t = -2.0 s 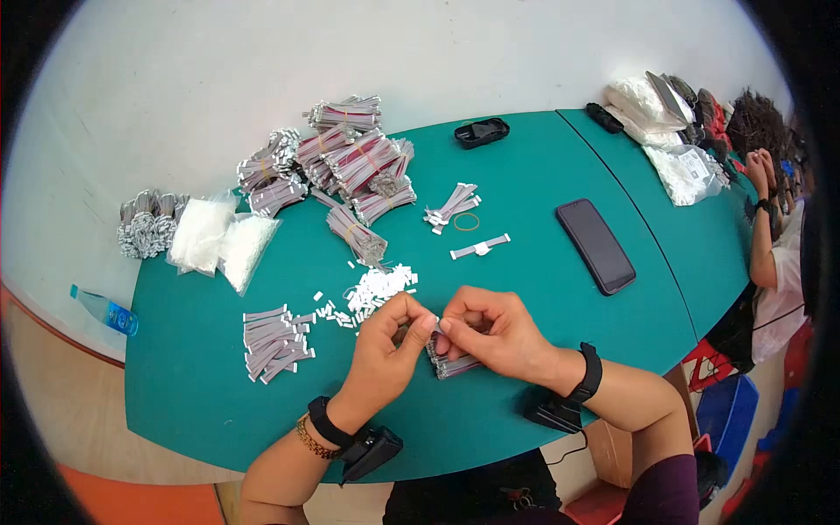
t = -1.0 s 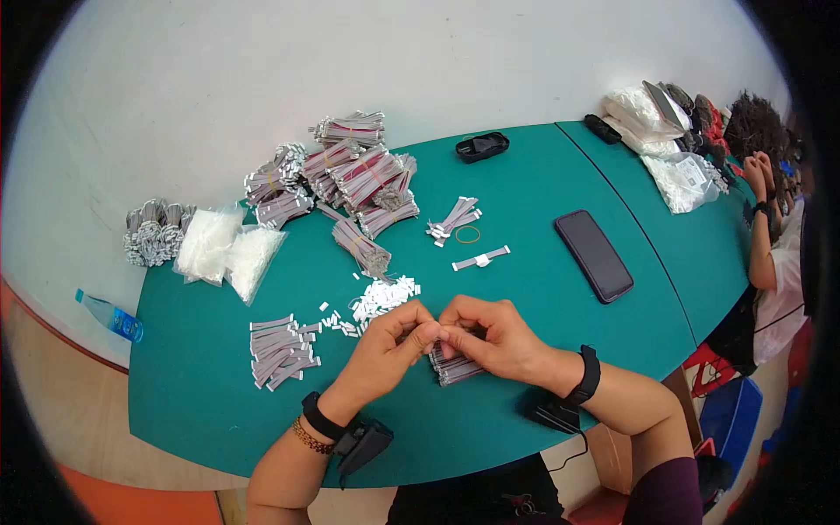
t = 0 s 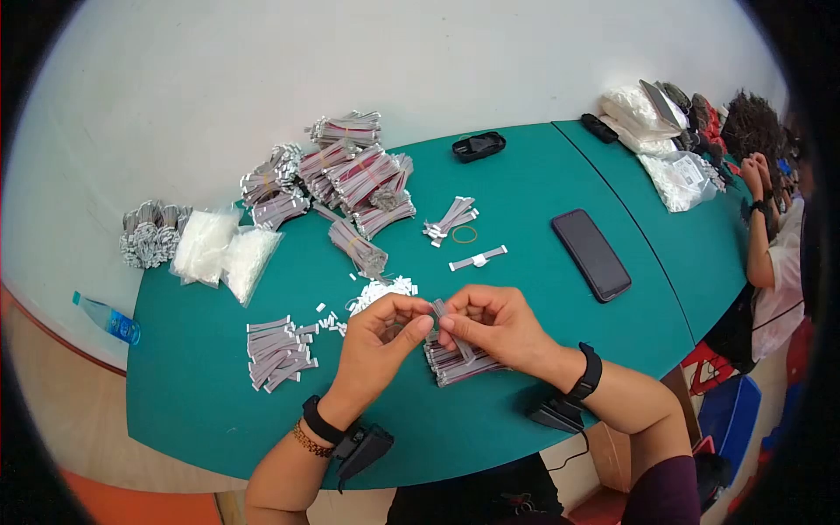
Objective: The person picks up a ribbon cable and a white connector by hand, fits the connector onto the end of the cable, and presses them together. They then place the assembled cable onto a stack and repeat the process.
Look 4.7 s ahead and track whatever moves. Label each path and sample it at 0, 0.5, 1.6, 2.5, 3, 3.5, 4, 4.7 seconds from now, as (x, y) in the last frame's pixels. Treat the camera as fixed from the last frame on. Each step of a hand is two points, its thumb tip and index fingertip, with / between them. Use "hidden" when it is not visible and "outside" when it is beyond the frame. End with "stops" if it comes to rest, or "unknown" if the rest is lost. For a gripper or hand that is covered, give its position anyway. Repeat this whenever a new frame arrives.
left hand: (430, 322)/(429, 313) (431, 323)/(431, 319) (433, 323)/(433, 321) (432, 325)/(431, 317) (430, 321)/(428, 319) (430, 324)/(430, 322) (417, 310)/(419, 300) (383, 330)/(379, 322)

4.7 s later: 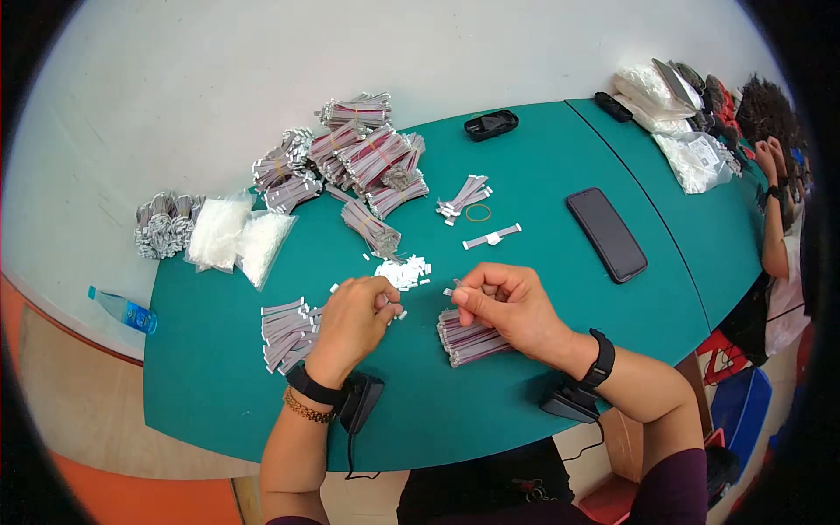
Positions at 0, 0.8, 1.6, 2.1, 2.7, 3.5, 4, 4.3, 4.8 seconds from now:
grey ribbon cable: (462, 287) (459, 289) (461, 290) (454, 299) stops
small white connector: (390, 302) (433, 294) (445, 301) (436, 304) (439, 305) (439, 306) (442, 308) (446, 306) (447, 301)
left hand: (396, 309)/(392, 301) (425, 293)/(422, 288) (439, 302)/(444, 293) (428, 296)/(438, 295) (433, 297)/(441, 295) (435, 298)/(443, 297) (439, 299)/(444, 299) stops
right hand: (460, 296)/(460, 304) (459, 296)/(458, 304) (464, 290)/(462, 298) (456, 306)/(459, 315) stops

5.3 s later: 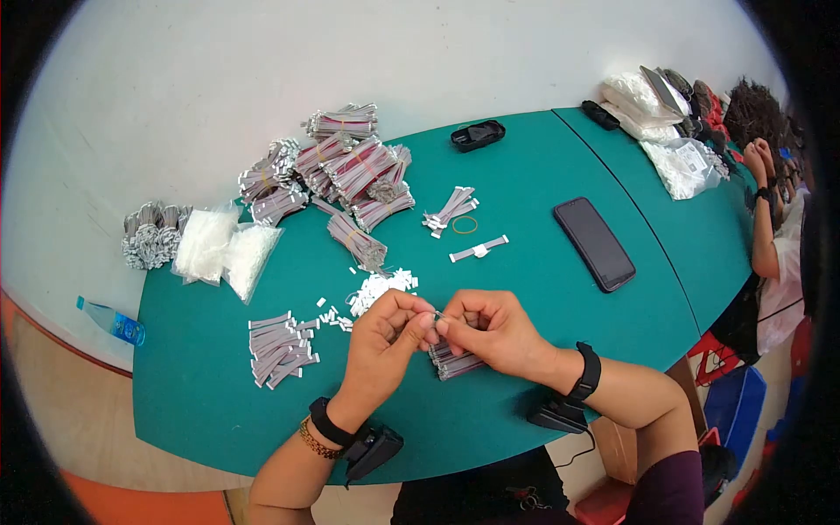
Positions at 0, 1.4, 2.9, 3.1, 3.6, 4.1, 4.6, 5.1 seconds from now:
left hand: (430, 317)/(430, 312) (431, 320)/(435, 307) (425, 313)/(427, 329) stops

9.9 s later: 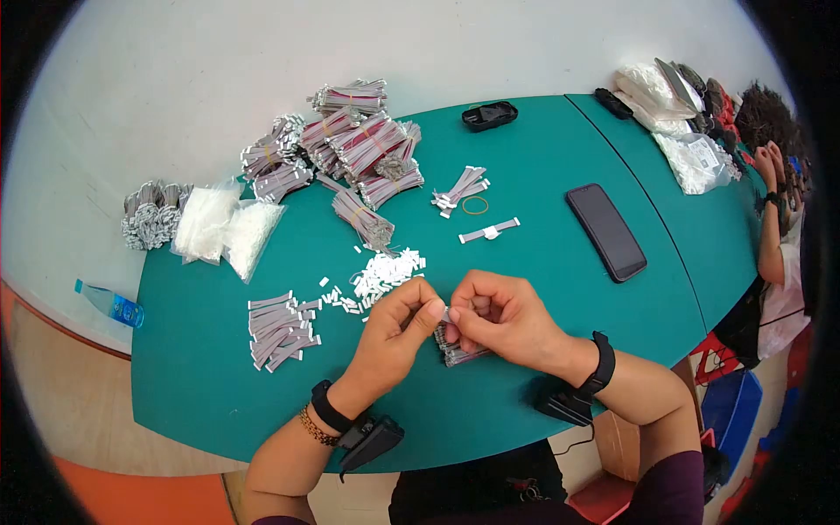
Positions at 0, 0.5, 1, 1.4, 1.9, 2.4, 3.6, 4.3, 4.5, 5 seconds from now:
grey ribbon cable: (451, 319) (454, 320) (454, 321) (456, 325) (454, 323) (457, 326) (454, 324) (453, 321) (451, 318) (433, 293)
small white connector: (444, 312) (445, 313) (445, 314) (446, 317) (445, 314) (449, 318) (447, 313) (445, 312) (444, 309) (402, 281)
left hand: (443, 304)/(435, 321) (443, 305)/(436, 321) (446, 307)/(436, 321) (444, 307)/(439, 323) (444, 307)/(435, 322) (452, 311)/(440, 325) (447, 310)/(435, 321) (445, 310)/(438, 321) (440, 303)/(433, 314) (405, 274)/(403, 286)
right hand: (453, 314)/(459, 319) (455, 312)/(461, 316) (455, 315)/(459, 318) (454, 318)/(461, 321) (454, 316)/(459, 320) (453, 323)/(461, 322) (452, 319)/(456, 333) (450, 321)/(461, 333) (450, 317)/(461, 330) (452, 296)/(458, 314)

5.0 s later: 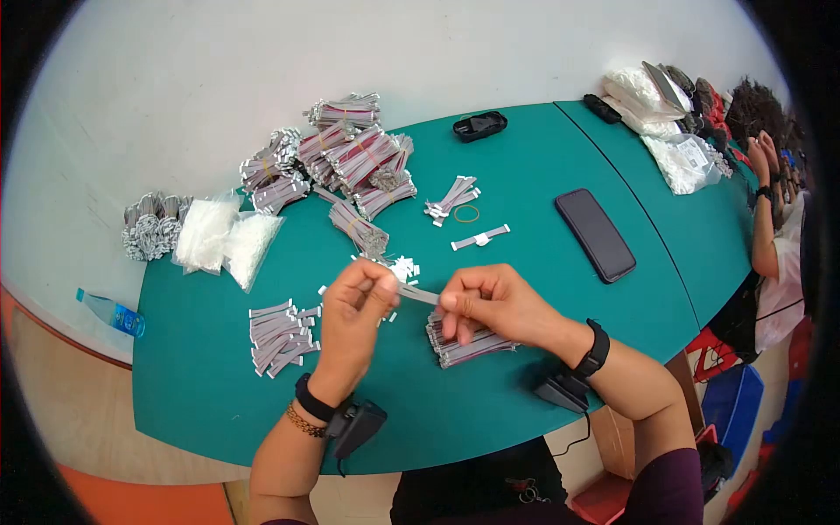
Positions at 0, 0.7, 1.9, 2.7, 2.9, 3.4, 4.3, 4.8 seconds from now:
grey ribbon cable: (425, 297) (362, 278) hidden hidden hidden hidden hidden hidden
small white connector: (396, 286) (322, 269) hidden hidden hidden hidden hidden hidden
grey ribbon cable: hidden hidden (461, 317) (463, 318) (462, 319) (460, 307) (432, 289) (445, 298)
left hand: (399, 279)/(397, 291) (320, 264)/(321, 273) (314, 311)/(307, 313) (420, 299)/(415, 292) (427, 288)/(424, 280) (423, 292)/(429, 290) stops
right hand: (443, 299)/(450, 316) (454, 290)/(455, 290) (471, 330)/(475, 320) (473, 324)/(479, 312) (471, 326)/(473, 314) (464, 307)/(463, 305) (434, 290)/(431, 297) (439, 289)/(435, 296)

